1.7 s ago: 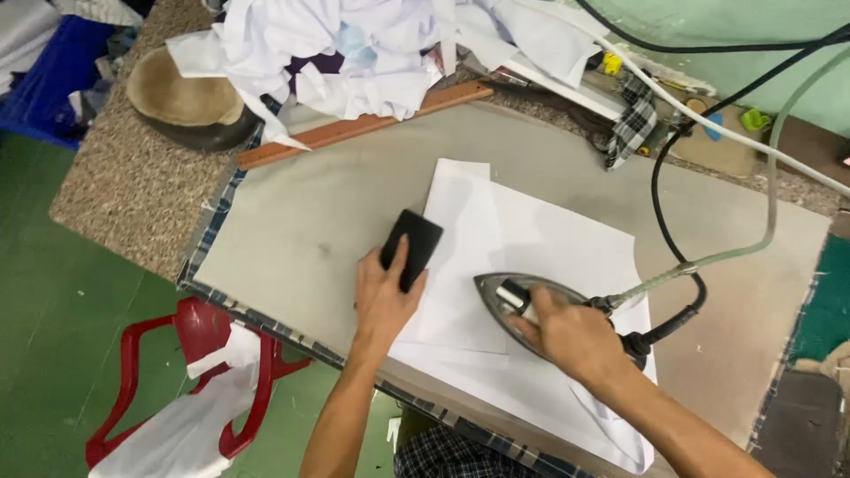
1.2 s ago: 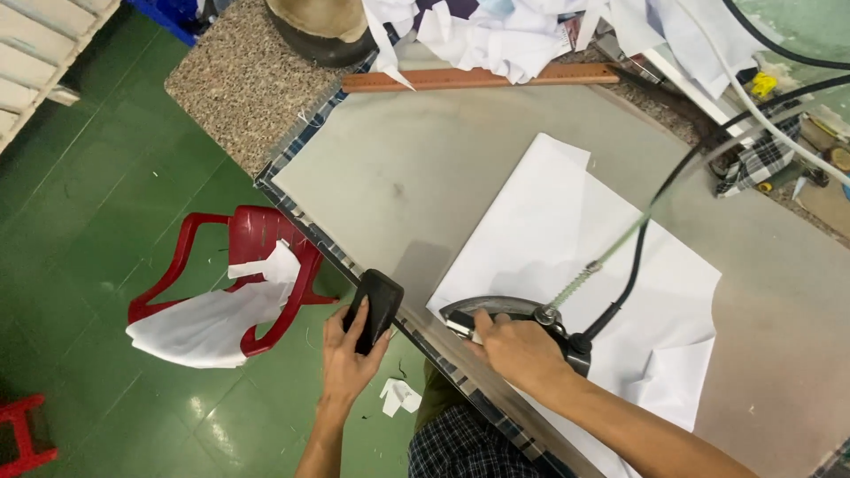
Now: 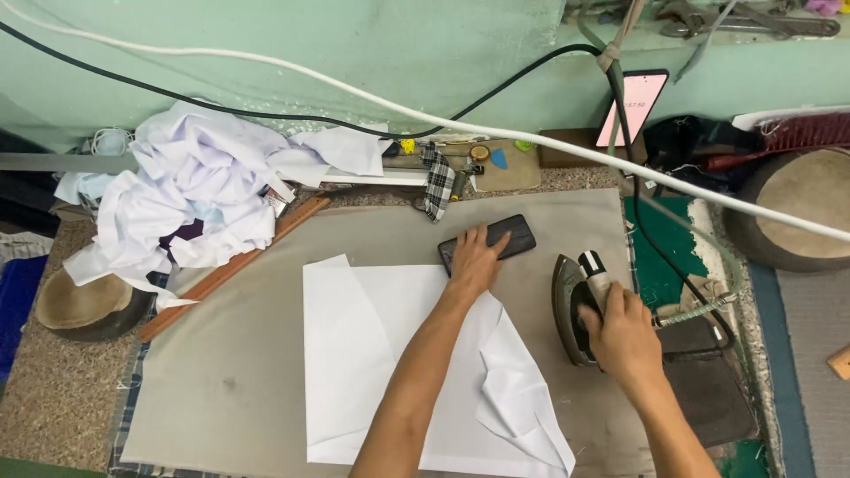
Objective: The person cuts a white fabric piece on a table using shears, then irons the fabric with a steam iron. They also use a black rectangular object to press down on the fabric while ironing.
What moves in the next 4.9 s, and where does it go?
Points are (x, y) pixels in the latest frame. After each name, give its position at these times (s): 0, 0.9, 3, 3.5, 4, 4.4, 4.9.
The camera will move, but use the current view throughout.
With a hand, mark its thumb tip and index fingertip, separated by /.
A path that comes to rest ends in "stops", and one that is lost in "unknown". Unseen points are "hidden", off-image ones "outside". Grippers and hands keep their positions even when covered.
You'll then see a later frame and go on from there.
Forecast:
steam iron: (587, 308) (605, 312) stops
large dark shears: hidden (386, 191) outside outside outside outside outside
left hand: (498, 260)/(507, 235) (278, 326)/(266, 315) (395, 401)/(362, 365) (381, 431)/(356, 395) (393, 443)/(378, 414) (396, 434)/(394, 427) (400, 436)/(396, 432)
right hand: (583, 309)/(618, 285) (414, 205)/(407, 188) outside outside outside outside outside

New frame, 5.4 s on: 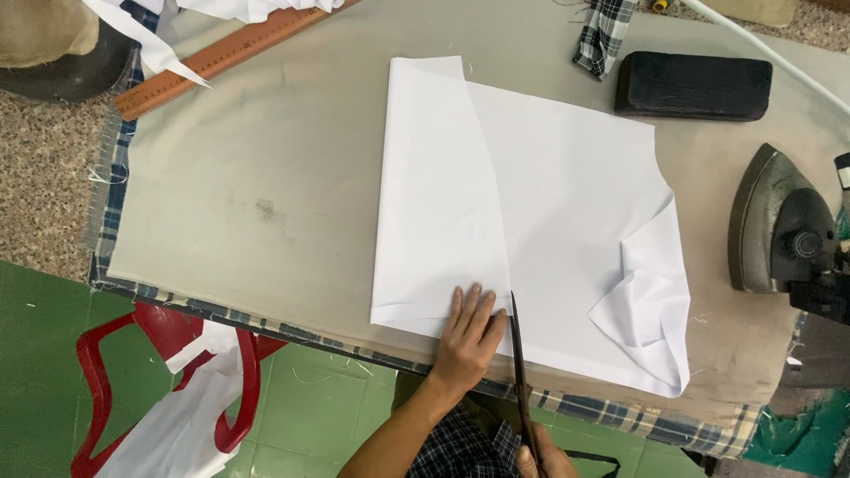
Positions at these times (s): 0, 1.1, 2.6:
large dark shears: (523, 389) (523, 388) (524, 357)
right hand: (516, 438)/(510, 429) (513, 436)/(509, 428) (514, 399)/(517, 378)

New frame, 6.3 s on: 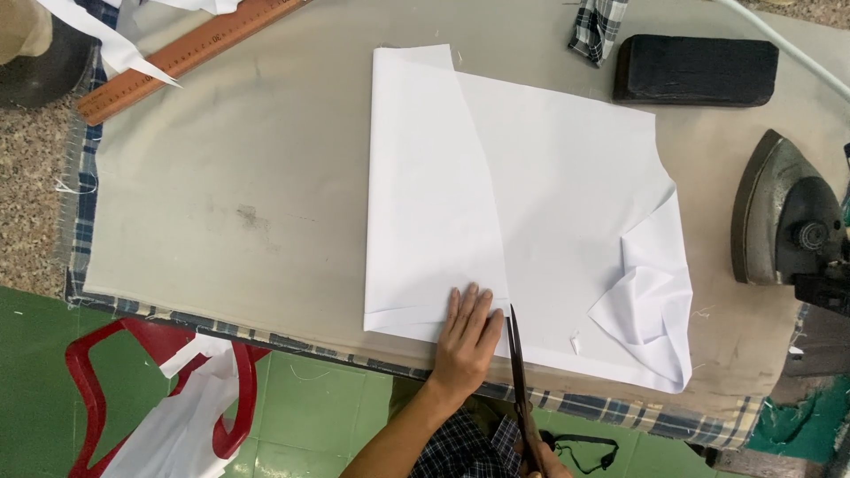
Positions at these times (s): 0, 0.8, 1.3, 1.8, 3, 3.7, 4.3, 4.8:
large dark shears: (523, 404) (523, 402) (522, 400) (529, 381) (519, 341) (518, 331) (517, 315) (517, 301)

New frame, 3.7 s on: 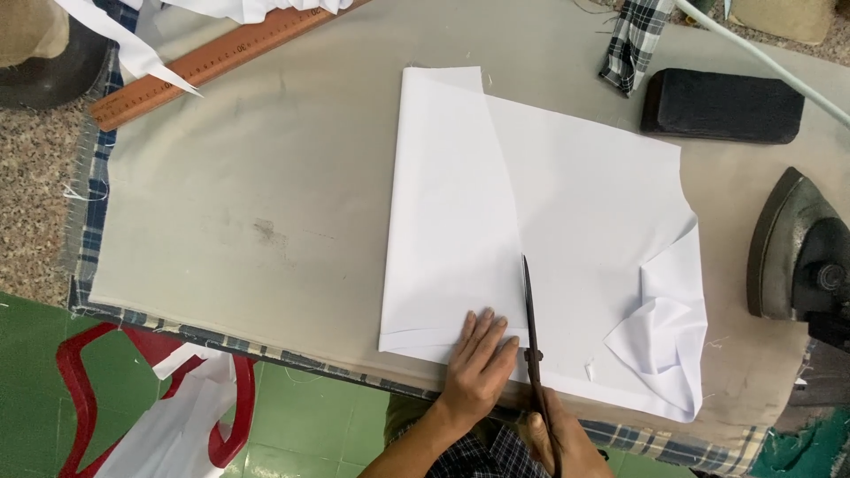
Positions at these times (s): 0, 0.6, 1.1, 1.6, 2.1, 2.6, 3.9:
large dark shears: (534, 355) (534, 339) (534, 324) (535, 315) (533, 311) (534, 299) (628, 345)
left hand: (517, 345)/(518, 338) (518, 349)/(517, 340) (516, 351)/(517, 341) (518, 350)/(516, 342) (515, 349)/(514, 341) (518, 350)/(514, 342) (524, 357)/(503, 319)
right hand: (527, 407)/(513, 387) (523, 392)/(517, 395) (525, 380)/(521, 377) (528, 370)/(522, 364) (526, 366)/(518, 362) (523, 353)/(524, 356) (617, 398)/(600, 382)

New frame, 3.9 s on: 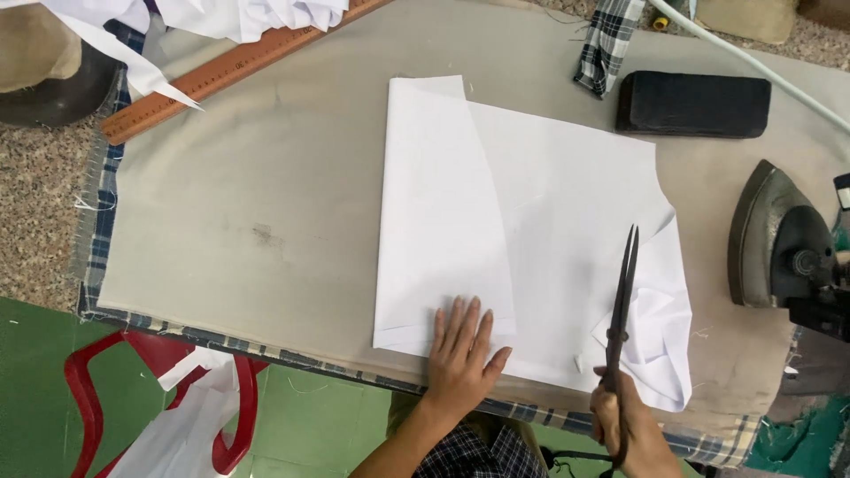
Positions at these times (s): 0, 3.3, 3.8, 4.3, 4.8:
large dark shears: (616, 336) (554, 351) (528, 301) (524, 291) (524, 290)
left hand: (513, 349)/(491, 311) (492, 336)/(496, 327) stops
right hand: (606, 387)/(591, 375) (566, 403)/(553, 395) (537, 352)/(518, 351) (520, 339)/(516, 339) (519, 338)/(517, 344)

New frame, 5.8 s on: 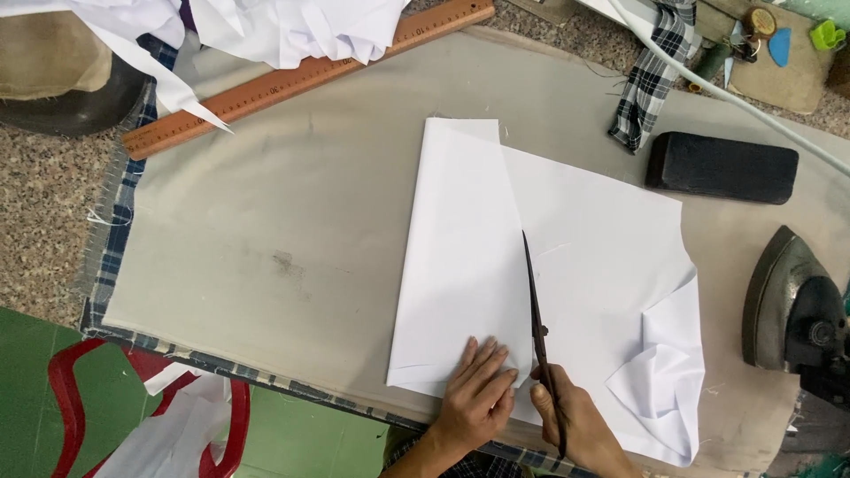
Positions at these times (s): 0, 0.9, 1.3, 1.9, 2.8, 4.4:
large dark shears: (539, 332) (539, 314) (539, 307) (539, 300) (538, 287) (620, 370)
left hand: (512, 384)/(516, 372) (509, 385)/(514, 373) (509, 384)/(514, 375) (509, 385)/(512, 375) (508, 385)/(513, 375) (518, 333)/(491, 279)
right hand: (532, 382)/(528, 388) (539, 367)/(531, 366) (537, 357)/(536, 362) (538, 349)/(537, 356) (537, 334)/(538, 345) (623, 428)/(597, 413)

